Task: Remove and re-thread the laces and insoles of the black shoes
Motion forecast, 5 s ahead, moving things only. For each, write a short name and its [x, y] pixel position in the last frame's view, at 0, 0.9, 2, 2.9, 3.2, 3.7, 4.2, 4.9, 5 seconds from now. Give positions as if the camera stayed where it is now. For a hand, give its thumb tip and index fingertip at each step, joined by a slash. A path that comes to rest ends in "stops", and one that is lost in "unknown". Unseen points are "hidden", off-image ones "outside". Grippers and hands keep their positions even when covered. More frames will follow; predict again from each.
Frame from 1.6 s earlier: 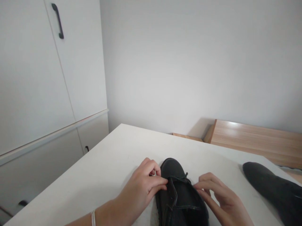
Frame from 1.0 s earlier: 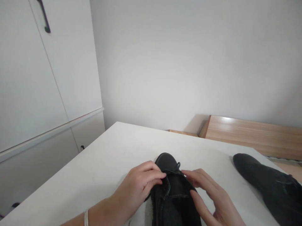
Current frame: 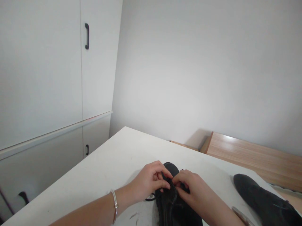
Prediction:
black shoelace: [169, 180] [185, 188] [221, 190] [182, 188] [182, 182] [178, 180] stops
left hand: [174, 189]/[172, 181] [190, 138]/[192, 150] [235, 161]/[229, 176] [146, 151]/[147, 153] [170, 171]/[171, 179] [162, 186]/[167, 191] [160, 191]/[169, 196] [165, 187]/[171, 194] [166, 186]/[172, 194]
right hand: [179, 187]/[171, 189] [288, 138]/[278, 138] [247, 168]/[244, 167] [265, 192]/[262, 195] [206, 179]/[203, 183] [194, 191]/[194, 199] [194, 191]/[191, 197] stops

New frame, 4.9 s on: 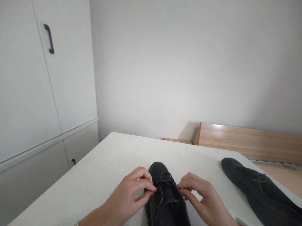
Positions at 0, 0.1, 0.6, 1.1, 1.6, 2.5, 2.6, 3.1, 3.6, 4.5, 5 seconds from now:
black leather shoe: [167, 198] [167, 198] [168, 197] [168, 208] [168, 224] [168, 224] [168, 224] [168, 224] [168, 224] [168, 219] [171, 221]
black shoelace: [165, 180] [164, 179] [166, 181] [167, 183] [185, 182] [187, 198] [179, 201] [173, 196] [168, 192] stops
left hand: [151, 189]/[157, 196] [151, 188]/[158, 195] [159, 202]/[164, 192] [158, 190]/[161, 199] [185, 154]/[185, 161] [196, 179]/[196, 171] [192, 179]/[193, 171] [153, 155]/[153, 162] [151, 196]/[155, 202] [156, 200]/[165, 201] [159, 208]/[167, 204]
right hand: [179, 188]/[177, 194] [180, 189]/[176, 194] [182, 196]/[169, 198] [180, 190]/[172, 194] [192, 156]/[188, 158] [185, 169]/[184, 171] [184, 170]/[182, 163] [214, 168]/[208, 167] [189, 198]/[188, 203] [184, 215]/[171, 202] [187, 213]/[174, 214]

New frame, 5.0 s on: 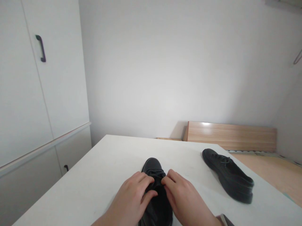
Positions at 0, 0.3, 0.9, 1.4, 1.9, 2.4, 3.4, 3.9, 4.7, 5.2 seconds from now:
black shoelace: [157, 175] [158, 175] [163, 176] [162, 175] [162, 173] [159, 170] [161, 174] [163, 180] [158, 179] [157, 178]
left hand: [150, 187]/[156, 183] [145, 185]/[156, 184] [166, 171]/[166, 170] [159, 172]/[165, 176] [155, 170]/[161, 180] [158, 165]/[156, 168] [162, 181]/[164, 183] [161, 178]/[162, 189] [151, 179]/[151, 191] [144, 196]/[151, 178]
right hand: [171, 187]/[161, 190] [170, 184]/[161, 188] [165, 163]/[163, 169] [161, 167]/[158, 180] [165, 165]/[165, 172] [163, 166]/[161, 169] [164, 166]/[158, 168] [160, 175]/[159, 178] [165, 181]/[165, 179] [169, 196]/[163, 174]

